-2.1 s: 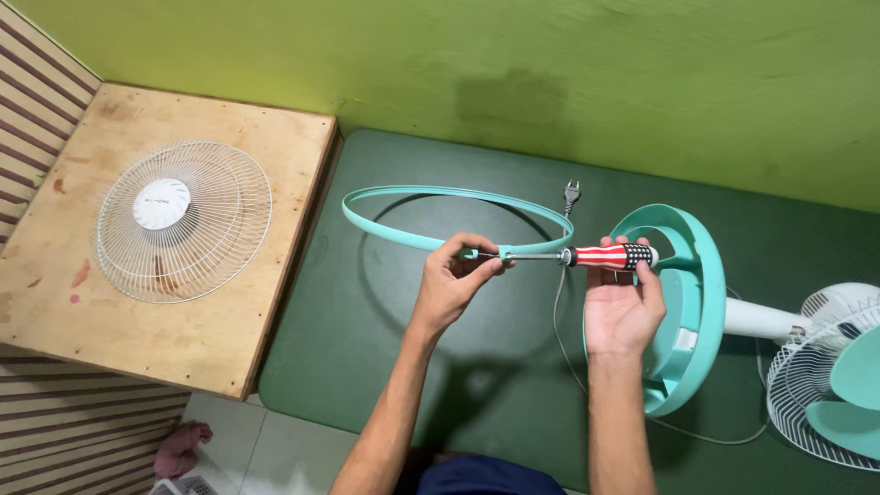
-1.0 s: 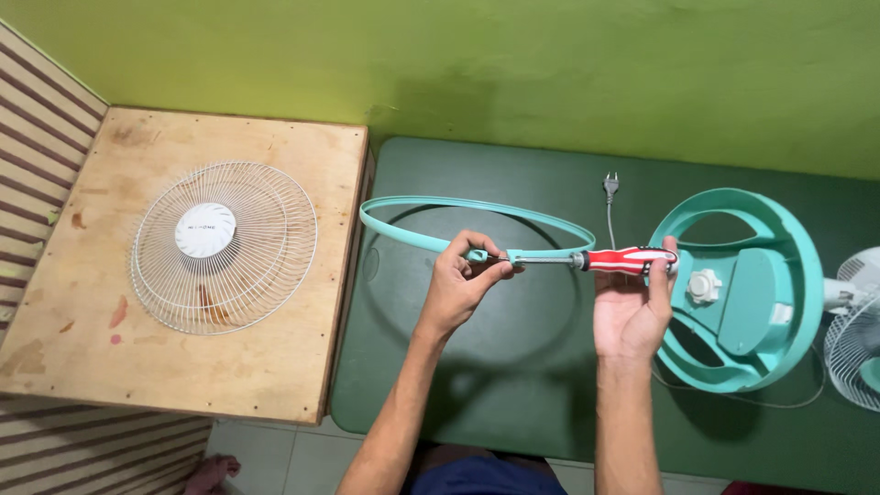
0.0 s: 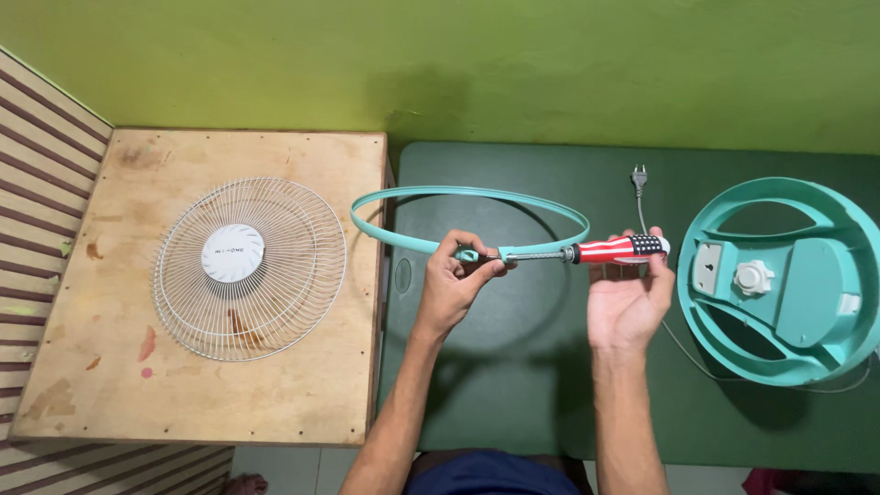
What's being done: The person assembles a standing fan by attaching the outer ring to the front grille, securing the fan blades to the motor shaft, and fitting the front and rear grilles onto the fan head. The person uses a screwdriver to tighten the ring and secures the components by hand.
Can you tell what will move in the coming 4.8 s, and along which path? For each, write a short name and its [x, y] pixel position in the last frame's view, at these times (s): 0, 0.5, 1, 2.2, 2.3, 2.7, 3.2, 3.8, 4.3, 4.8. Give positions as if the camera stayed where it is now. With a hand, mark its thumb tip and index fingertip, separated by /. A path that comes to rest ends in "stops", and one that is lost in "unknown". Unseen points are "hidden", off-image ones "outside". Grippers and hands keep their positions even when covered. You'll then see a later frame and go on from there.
teal plastic grille ring: [470, 221] [466, 213] [466, 206] [465, 209] [463, 209] [464, 208] [458, 205] [445, 204] [448, 201] [444, 197]
flag-patterned screwdriver: [594, 252] [583, 245] [587, 244] [580, 250] [579, 249] [575, 253] [569, 243] [580, 277] [544, 291] [534, 286]
small dark screw: [490, 257] [483, 251] [485, 249] [483, 249] [482, 249] [478, 249] [470, 248] hidden hidden hidden
left hand: [497, 263]/[485, 251] [495, 255]/[479, 242] [497, 255]/[493, 243] [492, 253]/[479, 241] [492, 254]/[479, 242] [490, 253]/[474, 238] [479, 251]/[472, 243] [456, 254]/[455, 245] [460, 250]/[456, 241] [467, 245]/[465, 238]
right hand: [659, 258]/[657, 232] [648, 250]/[642, 230] [659, 243]/[656, 223] [638, 254]/[642, 229] [640, 251]/[646, 227] [636, 253]/[634, 229] [630, 246]/[635, 221] [623, 269]/[622, 271] [575, 278]/[581, 284] [558, 268]/[569, 278]

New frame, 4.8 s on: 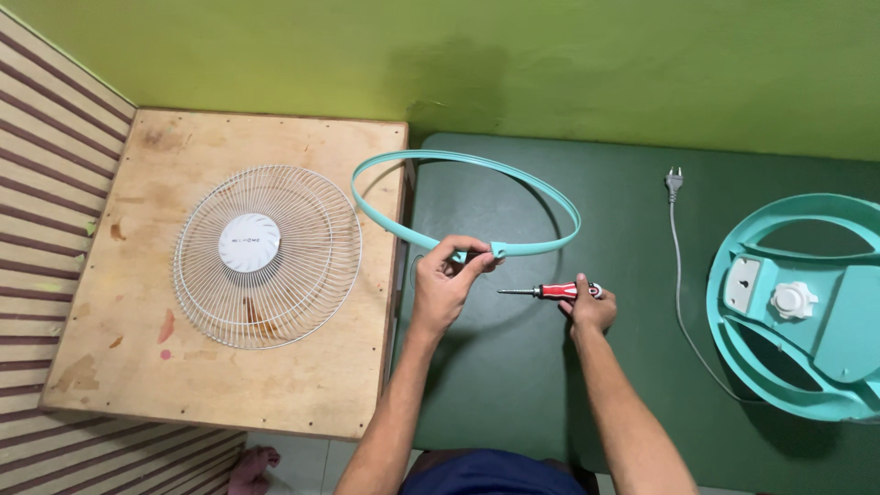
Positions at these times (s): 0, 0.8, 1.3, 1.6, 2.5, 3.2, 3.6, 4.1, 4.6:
teal plastic grille ring: [466, 202] [462, 205] [471, 210] [479, 210] [438, 223] [375, 190] [298, 217] [259, 252] [263, 258]
small dark screw: hidden [501, 261] [495, 257] [507, 268] [508, 298] [406, 314] [308, 343] [258, 354] [370, 330]
left hand: [488, 256]/[486, 248] [500, 258]/[496, 249] [482, 255]/[483, 247] [492, 262]/[486, 261] [450, 266]/[452, 259] [255, 330]/[281, 358] [128, 320]/[152, 359] [117, 301]/[132, 335] [149, 320]/[133, 300]
right hand: [580, 275]/[591, 286] [539, 261]/[548, 233] [519, 266]/[526, 250] [512, 276]/[520, 260] [520, 308]/[524, 302] [414, 329]/[418, 330] [307, 352]/[305, 349] [252, 360]/[250, 355] [365, 327]/[368, 327]

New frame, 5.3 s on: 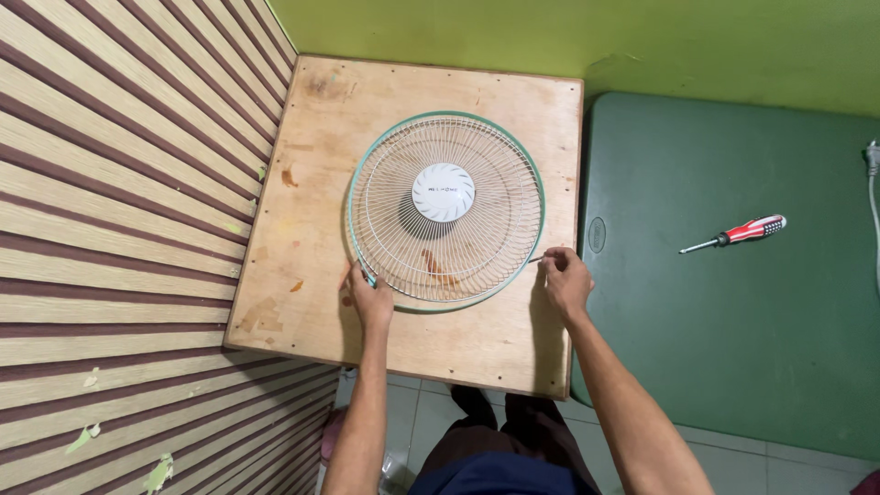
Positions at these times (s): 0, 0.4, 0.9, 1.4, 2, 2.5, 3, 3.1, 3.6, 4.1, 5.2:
left hand: [380, 276]/[357, 260] [378, 276]/[352, 261] [420, 248]/[395, 221] [623, 270]/[626, 238] outside outside outside outside outside outside outside
right hand: [546, 258]/[550, 254] [547, 261]/[551, 252] [571, 267]/[572, 258] [726, 285]/[713, 282] outside outside outside outside outside outside outside

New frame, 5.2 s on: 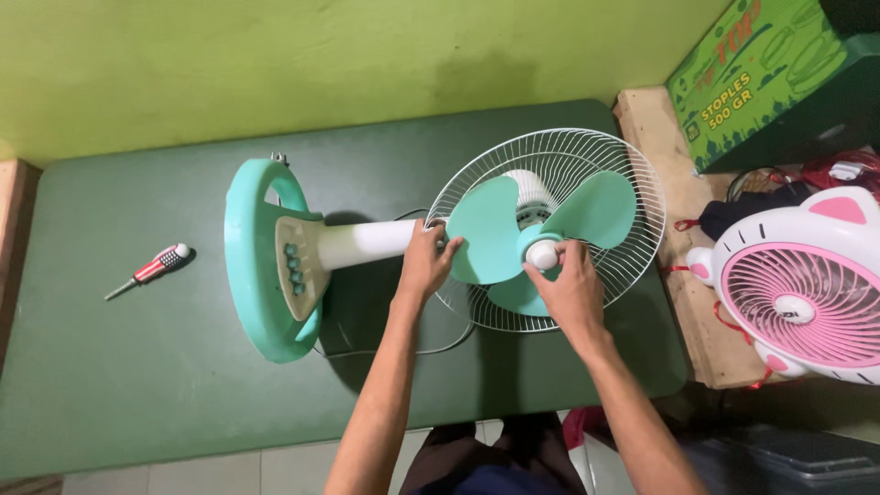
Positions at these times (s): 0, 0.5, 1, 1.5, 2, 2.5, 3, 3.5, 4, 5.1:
right hand: [527, 267]/[554, 253] [531, 264]/[557, 259] [529, 264]/[556, 252] [540, 278]/[566, 258] [557, 259]/[567, 253] [534, 268]/[551, 245] stops

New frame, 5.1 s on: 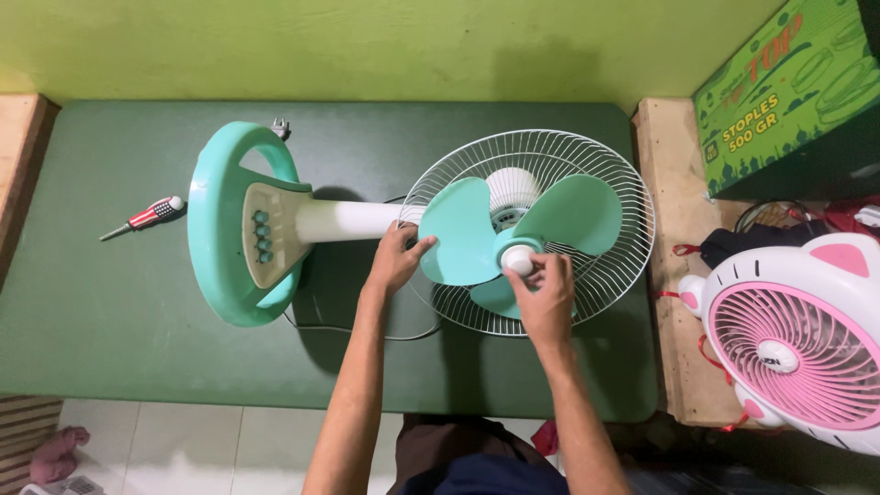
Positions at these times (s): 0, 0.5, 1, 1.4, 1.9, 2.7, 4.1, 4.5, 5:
white blade cap nut: [518, 260] [518, 257] [517, 242] [510, 243] [507, 242] [505, 236] [501, 243] stops
teal and white fan: [366, 221] [365, 220] [363, 220] [360, 219] [354, 211] [340, 204] [352, 207] stops
left hand: [434, 239]/[425, 235] [435, 236]/[423, 236] [432, 225]/[421, 228] [431, 222]/[413, 227] [429, 223]/[414, 224] [421, 218]/[418, 210] [421, 223]/[408, 223] stops
right hand: [506, 273]/[530, 255] [516, 282]/[528, 251] [505, 264]/[528, 230] [506, 260]/[524, 237] [506, 263]/[521, 245] [529, 229]/[530, 222] [492, 266]/[511, 235] [493, 266]/[504, 236] [493, 258]/[503, 232]

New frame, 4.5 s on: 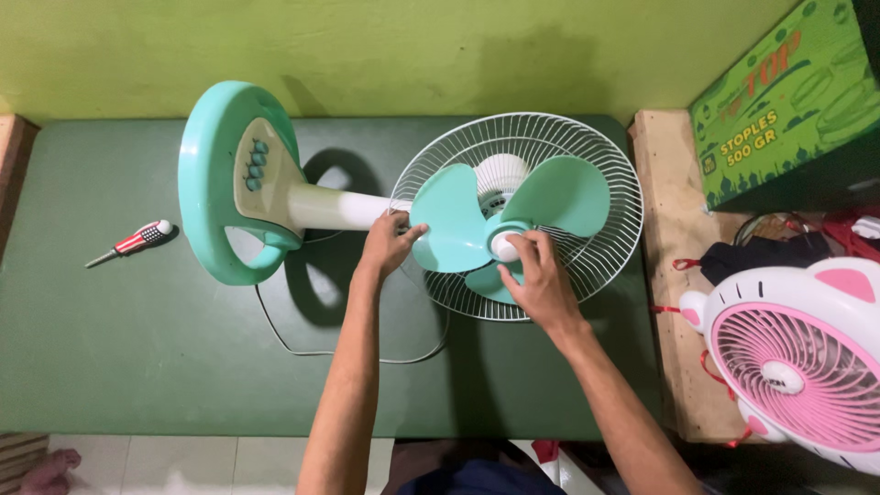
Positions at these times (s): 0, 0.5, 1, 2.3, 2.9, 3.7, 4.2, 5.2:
white blade cap nut: [506, 246] [506, 244] [504, 243] [505, 245] [509, 245] [496, 225] [278, 235] outside
teal and white fan: [357, 212] [355, 211] [355, 211] [357, 209] [359, 211] [365, 207] [416, 188] [416, 188]
left hand: [426, 228]/[414, 229] [425, 227]/[412, 227] [423, 228]/[410, 233] [425, 228]/[409, 230] [426, 228]/[415, 226] [423, 233]/[411, 209] [258, 274]/[253, 250] outside
right hand: [500, 270]/[511, 239] [500, 262]/[510, 235] [493, 257]/[514, 234] [501, 266]/[512, 237] [498, 256]/[521, 240] [497, 238]/[502, 223] [275, 256]/[286, 217] outside

